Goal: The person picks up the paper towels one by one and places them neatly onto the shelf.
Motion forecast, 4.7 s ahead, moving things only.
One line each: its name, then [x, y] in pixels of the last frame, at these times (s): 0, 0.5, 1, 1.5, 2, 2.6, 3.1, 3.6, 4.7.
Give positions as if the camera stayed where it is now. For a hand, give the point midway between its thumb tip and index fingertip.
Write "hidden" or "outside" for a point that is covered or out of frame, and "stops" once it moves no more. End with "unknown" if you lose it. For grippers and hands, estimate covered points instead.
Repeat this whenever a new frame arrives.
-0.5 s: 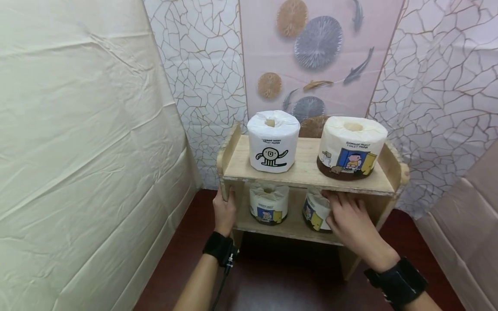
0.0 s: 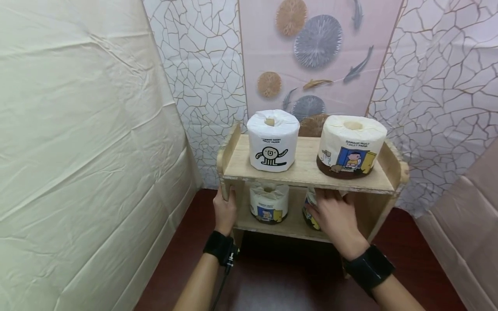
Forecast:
right hand: [315, 193] [315, 191] [317, 190] [317, 195] [319, 189] [323, 196] [328, 204] [331, 208] [338, 210]

